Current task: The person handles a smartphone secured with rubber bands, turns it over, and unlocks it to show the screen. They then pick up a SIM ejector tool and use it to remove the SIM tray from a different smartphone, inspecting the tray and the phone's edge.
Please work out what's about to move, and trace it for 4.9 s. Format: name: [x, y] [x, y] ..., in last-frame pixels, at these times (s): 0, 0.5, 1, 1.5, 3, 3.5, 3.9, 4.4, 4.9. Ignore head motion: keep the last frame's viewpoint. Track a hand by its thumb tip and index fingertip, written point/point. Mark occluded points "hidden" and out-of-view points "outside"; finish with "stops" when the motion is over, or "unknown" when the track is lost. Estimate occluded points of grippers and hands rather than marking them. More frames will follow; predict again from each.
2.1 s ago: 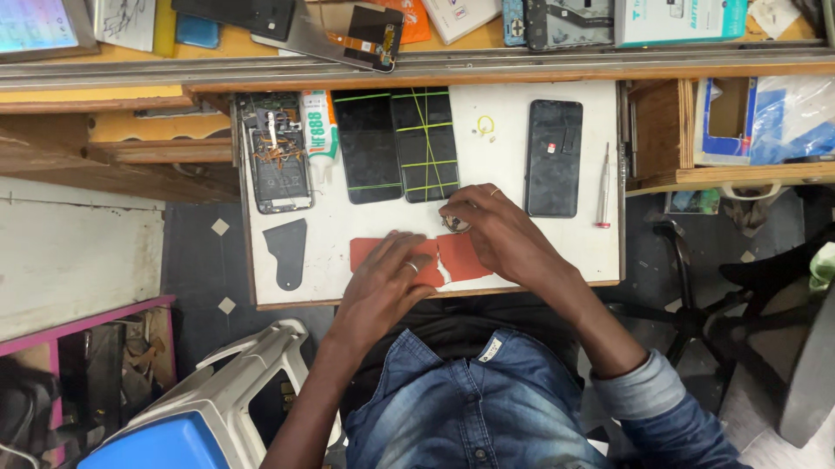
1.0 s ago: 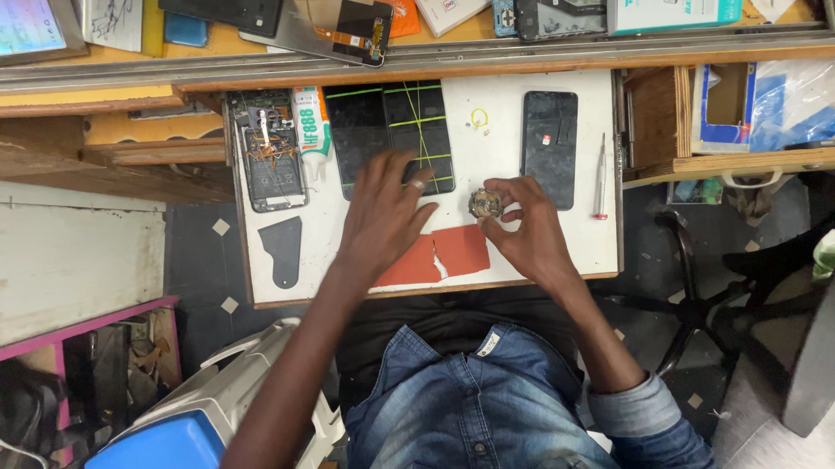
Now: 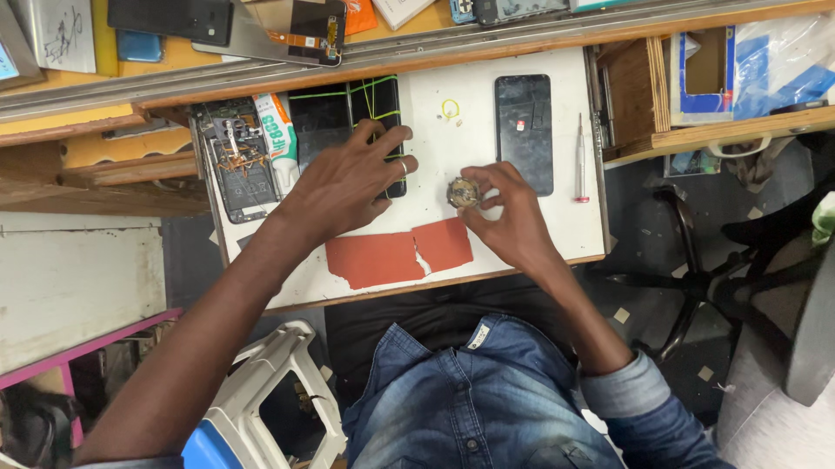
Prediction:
round metal part: [463, 193] [407, 139] [433, 192] [487, 141] [466, 159] [393, 217] [343, 282] [374, 268] [364, 290]
phone with crisscrossed yellow rubber bands: [376, 115] [371, 113] [373, 116] [375, 116] [385, 136] stops
left hand: [386, 201]/[410, 165] [382, 204]/[400, 168] [383, 198]/[407, 164] [385, 188]/[402, 177] [319, 269]/[313, 262] [286, 310]/[276, 306] [305, 300]/[292, 298] [344, 289]/[336, 290] [343, 285]/[335, 292]
right hand: [465, 211]/[462, 175] [410, 159]/[415, 104] [443, 210]/[439, 137] [493, 163]/[495, 123] [461, 179]/[482, 147] [395, 238]/[386, 205] [356, 290]/[328, 278] [385, 290]/[355, 256] [382, 294]/[346, 280]

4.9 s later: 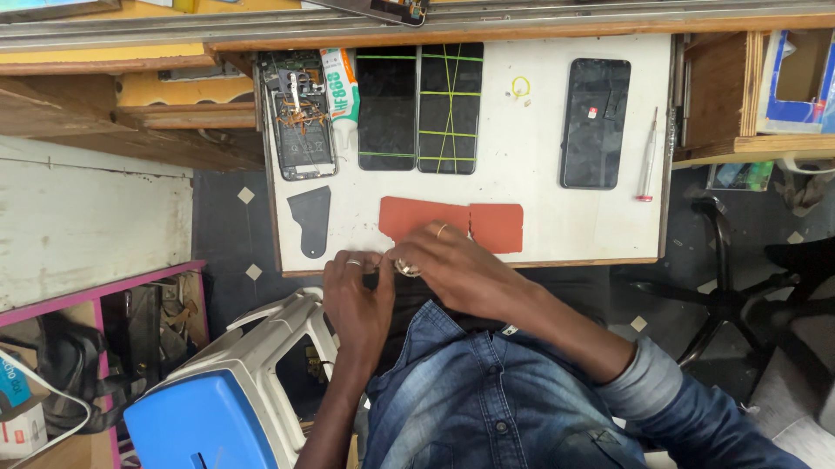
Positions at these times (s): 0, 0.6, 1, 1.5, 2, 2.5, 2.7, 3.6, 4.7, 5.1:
round metal part: [408, 266] [480, 219] [534, 217] [572, 191] [545, 183] [529, 169] [543, 163] [499, 174] [535, 128] [531, 130]
cracked red sheet: [451, 221] [451, 221] [459, 227] [475, 225] [473, 221] [468, 223] [468, 222] [463, 221] [465, 217] [468, 214]
left hand: [386, 257]/[377, 263] [385, 259]/[377, 261] [450, 256]/[435, 211] [473, 266]/[466, 217] [485, 266]/[478, 227] stops
right hand: [425, 272]/[393, 253] [489, 241]/[478, 199] [538, 239]/[532, 203] [571, 212]/[575, 178] [536, 209]/[547, 180] [525, 197]/[529, 156] [529, 192]/[540, 155] [496, 199]/[489, 167] [526, 156]/[550, 137] [520, 161]/[538, 157]

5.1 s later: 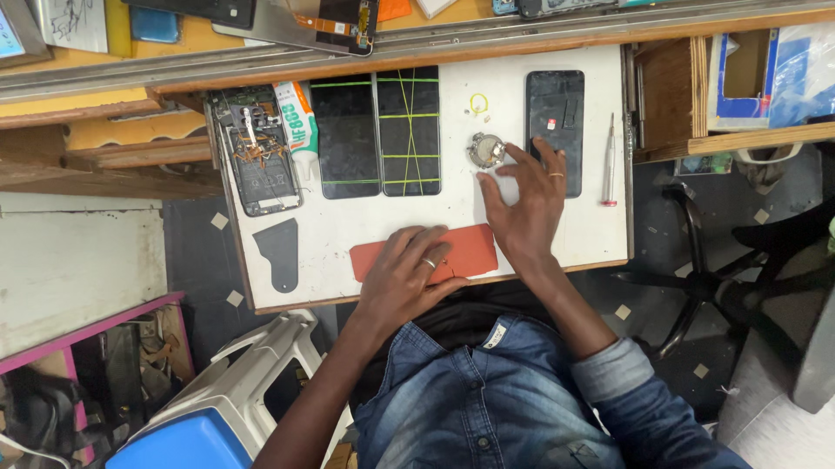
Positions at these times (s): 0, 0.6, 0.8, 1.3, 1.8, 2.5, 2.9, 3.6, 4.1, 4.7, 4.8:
cracked red sheet: [425, 253] [429, 253] [428, 253] [426, 256] [376, 267] stops
plain black smartphone: [555, 128] [555, 128] [555, 128] [550, 135] [551, 146] [510, 221] [500, 236] [466, 255] [469, 257] [477, 240] [487, 235]
left hand: [462, 283]/[443, 246] [458, 289]/[446, 245] [459, 287]/[443, 241] [459, 289]/[436, 244] [484, 276]/[461, 245] [499, 235]/[500, 207] [491, 248]/[491, 221] [448, 263]/[452, 235] [452, 266]/[455, 235] [467, 243]/[468, 215] [477, 240]/[479, 214]
right hand: [484, 177]/[500, 172] [480, 179]/[514, 133] [515, 193]/[529, 179] [512, 186]/[578, 155] [525, 193]/[588, 153] [511, 226]/[554, 169] [518, 213]/[522, 185] [565, 145]/[559, 139] [557, 140]/[550, 129] [556, 189]/[541, 175] [522, 215]/[511, 191]

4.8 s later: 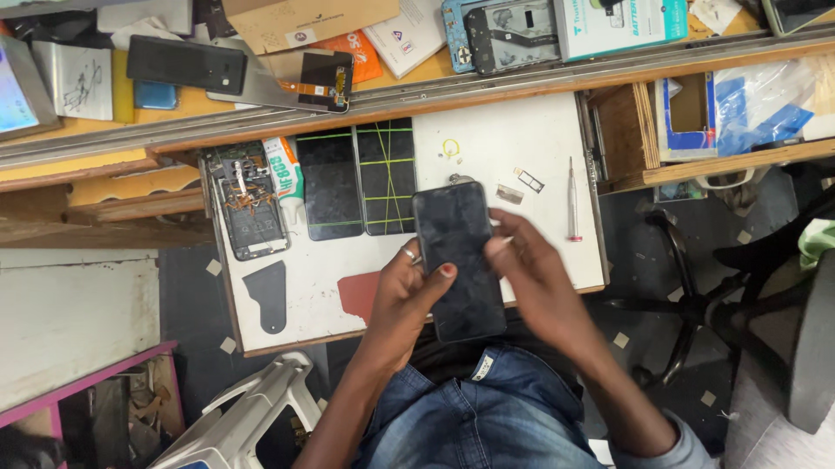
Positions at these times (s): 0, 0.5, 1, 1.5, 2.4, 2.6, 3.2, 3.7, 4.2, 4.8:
plain black smartphone: [459, 262] [450, 246] [445, 231] [445, 235] [441, 236] [438, 236] [437, 240] [443, 241] [442, 247] [440, 260]
left hand: [452, 267]/[454, 243] [447, 237]/[433, 212] [442, 241]/[407, 184] [437, 254]/[406, 186] [443, 247]/[405, 192] [452, 250]/[406, 190] [451, 252]/[409, 194] [447, 259]/[415, 194] [423, 241]/[366, 196] [440, 254]/[417, 225]
right hand: [492, 242]/[482, 220] [459, 246]/[461, 223] [474, 228]/[478, 211] [470, 232]/[474, 214] [455, 254]/[459, 228] [462, 257]/[461, 225] [466, 256]/[460, 230] [470, 247]/[468, 228] [480, 277]/[492, 255] [469, 305]/[486, 279]

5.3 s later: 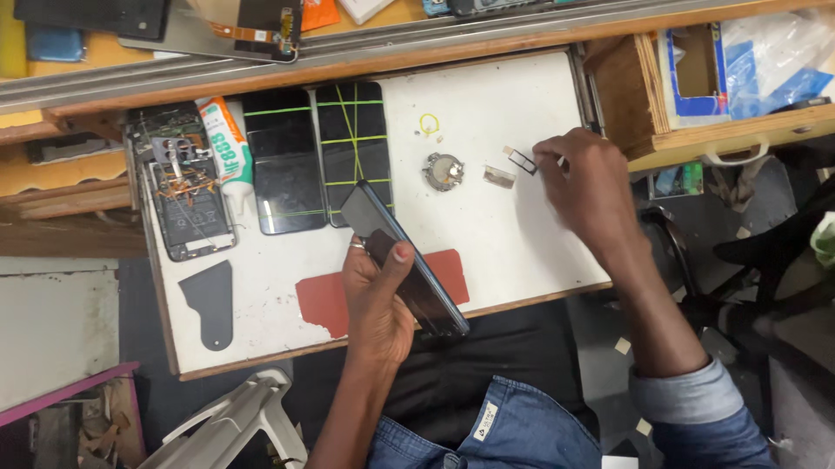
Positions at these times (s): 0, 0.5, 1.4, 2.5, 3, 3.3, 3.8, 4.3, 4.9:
plain black smartphone: [406, 259] [411, 259] [433, 306] [424, 322] [425, 339] [424, 361] [424, 357] [425, 350] [420, 369]
small flat metal blade: [498, 177] [500, 177] [490, 290] [477, 296] [465, 298] [461, 313] [457, 305] [460, 304] [459, 331]
left hand: [403, 245]/[393, 225] [408, 245]/[400, 219] [462, 317]/[431, 262] [489, 343]/[450, 295] [498, 348]/[410, 297] [500, 357]/[376, 339] [492, 358]/[419, 325] [464, 370]/[447, 336] [470, 363]/[449, 357]
right hand: [542, 158]/[540, 148] [503, 187]/[520, 184] [497, 302]/[504, 268] [490, 311]/[506, 293] [479, 328]/[499, 310] [477, 334]/[497, 335] [475, 331]/[490, 317] [473, 342]/[486, 326] [483, 358]/[491, 342]

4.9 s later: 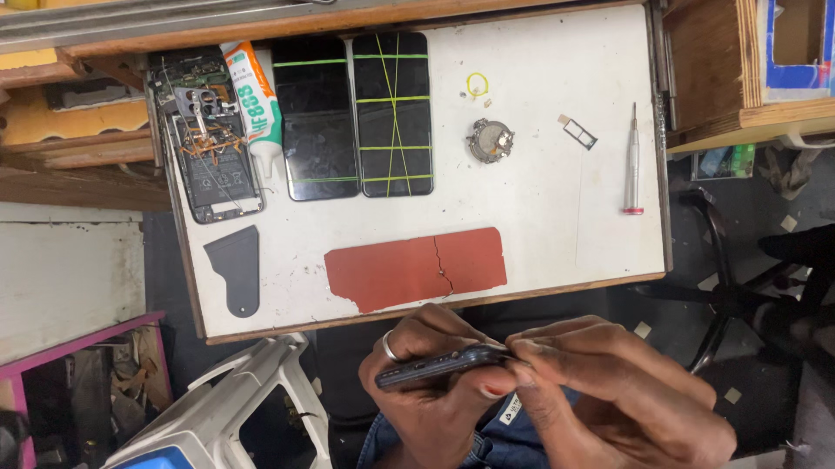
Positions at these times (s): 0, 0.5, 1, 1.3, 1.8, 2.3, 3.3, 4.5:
plain black smartphone: [444, 369] [452, 391] [435, 389] [436, 395] [434, 400] [430, 399] [424, 387] [388, 301]
small flat metal blade: [505, 348] [513, 359] [488, 349] [490, 352] [484, 354] [479, 353] [473, 353] [549, 347]
left hand: [504, 371]/[475, 354] [513, 395]/[483, 372] [509, 397]/[461, 359] [498, 388]/[461, 359] [509, 390]/[461, 373] [509, 387]/[457, 373] [472, 389]/[445, 366] [458, 342]/[435, 296]
right hand: [518, 364]/[530, 348] [515, 388]/[527, 364] [509, 369]/[509, 354] [511, 369]/[513, 357] [510, 374]/[511, 364] [499, 358]/[500, 348] [492, 375]/[507, 358] [554, 353]/[538, 332]

